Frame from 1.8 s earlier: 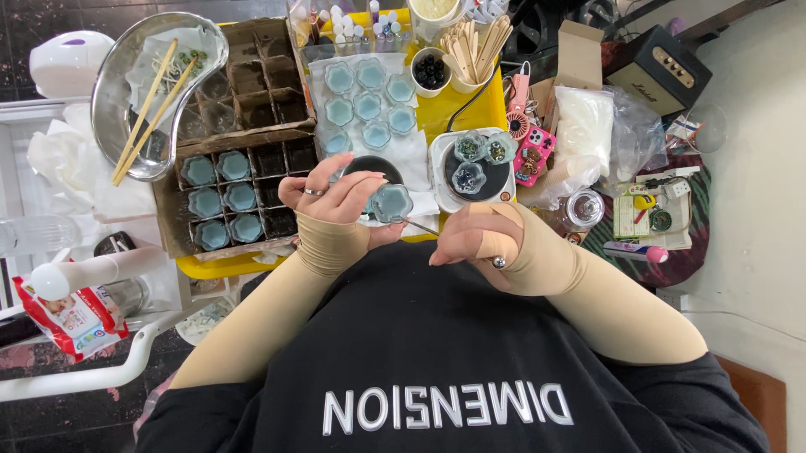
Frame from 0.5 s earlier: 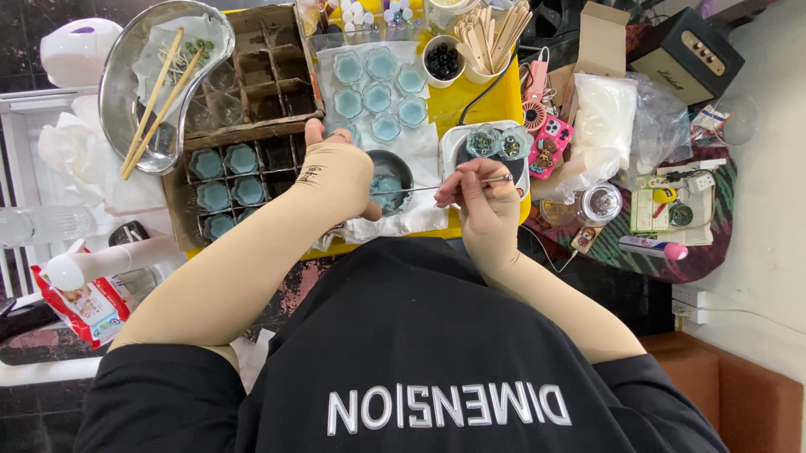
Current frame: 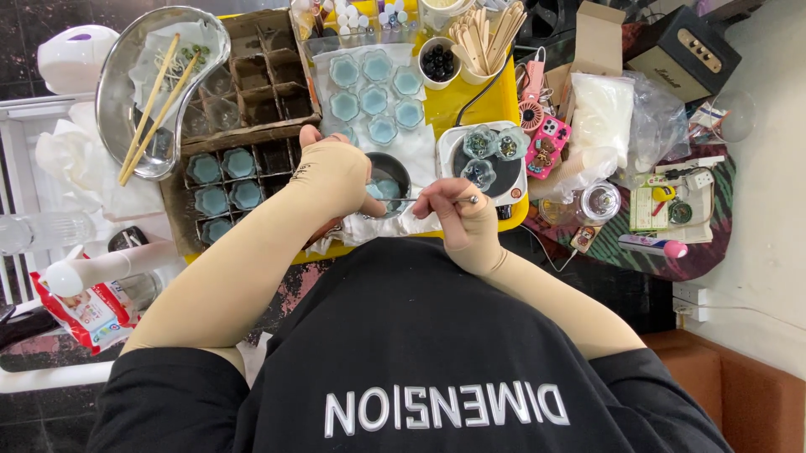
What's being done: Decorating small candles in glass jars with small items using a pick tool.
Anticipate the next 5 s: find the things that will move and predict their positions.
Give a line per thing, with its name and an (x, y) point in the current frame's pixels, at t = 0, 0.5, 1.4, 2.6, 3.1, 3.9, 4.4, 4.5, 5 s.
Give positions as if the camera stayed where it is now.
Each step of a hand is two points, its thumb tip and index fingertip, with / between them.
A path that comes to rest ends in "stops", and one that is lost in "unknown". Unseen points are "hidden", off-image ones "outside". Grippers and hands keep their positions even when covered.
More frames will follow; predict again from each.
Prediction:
small glass candle jar: hidden hidden hidden (336, 190) (343, 193) (366, 193) hidden hidden hidden
thin metal pick tool: (413, 200) (424, 189) (435, 181) (433, 184) (436, 185) (412, 194) stops
left hand: (378, 224)/(354, 187) (371, 218)/(341, 177) (363, 215)/(345, 172) (349, 213)/(336, 174) (353, 213)/(347, 179) (359, 200)/(355, 181) (364, 201)/(363, 178) (360, 196)/(359, 180) (361, 196)/(362, 178)
right hand: (436, 197)/(430, 194) (442, 187)/(437, 183) (460, 173)/(456, 166) (466, 176)/(459, 171) (467, 175)/(460, 170) (430, 191)/(422, 190) (436, 194)/(430, 195) (429, 200)/(422, 202) (433, 195)/(429, 196)

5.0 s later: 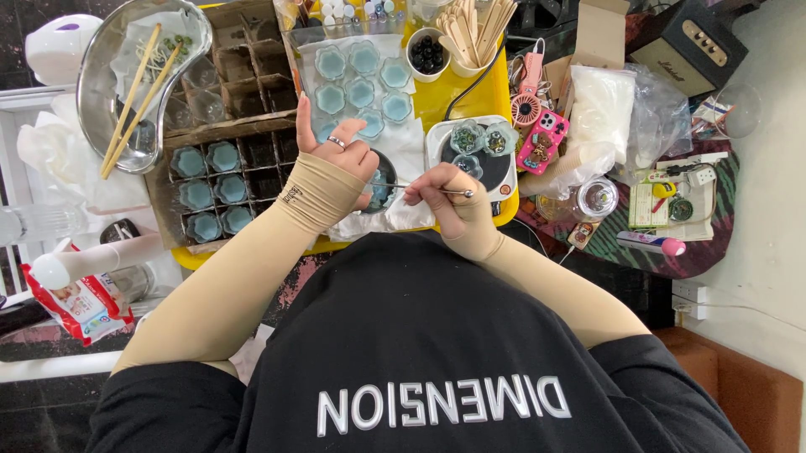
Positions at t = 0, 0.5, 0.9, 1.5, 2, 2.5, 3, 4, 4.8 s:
thin metal pick tool: (408, 187) (419, 188) (427, 190) (431, 187) (429, 192) (423, 189) (411, 197) (430, 173) (429, 184)
left hand: (356, 189)/(356, 171) (356, 187)/(358, 166) (364, 199)/(360, 159) (371, 200)/(361, 162) (370, 194)/(351, 161) (358, 198)/(343, 165) (355, 196)/(346, 167) (354, 191)/(356, 163) (361, 157)/(355, 160)
right hand: (426, 188)/(422, 189) (439, 188)/(434, 189) (453, 187)/(451, 184) (457, 185)/(457, 180) (449, 193)/(448, 193) (445, 185)/(441, 185) (430, 194)/(424, 195) (458, 164)/(452, 160) (444, 184)/(441, 188)

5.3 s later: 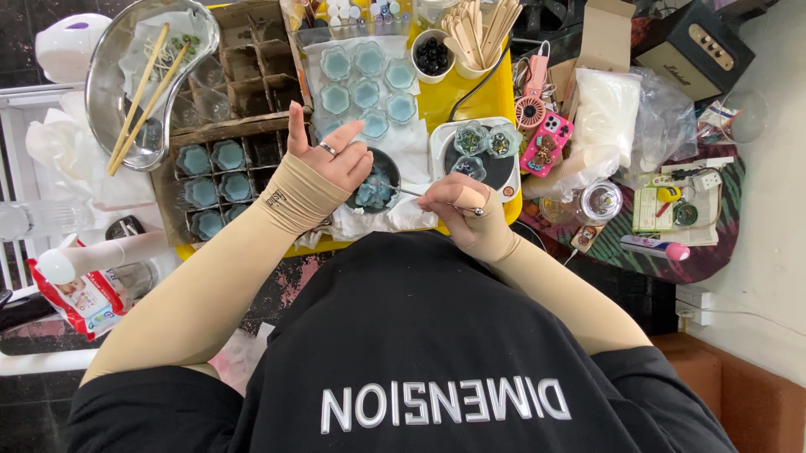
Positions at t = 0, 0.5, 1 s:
thin metal pick tool: (419, 196) (431, 202) (449, 201)
left hand: (358, 159)/(357, 159) (345, 190)/(331, 155) (338, 198)/(323, 164)
right hand: (431, 203)/(426, 204) (449, 220)/(438, 220) (477, 214)/(466, 217)

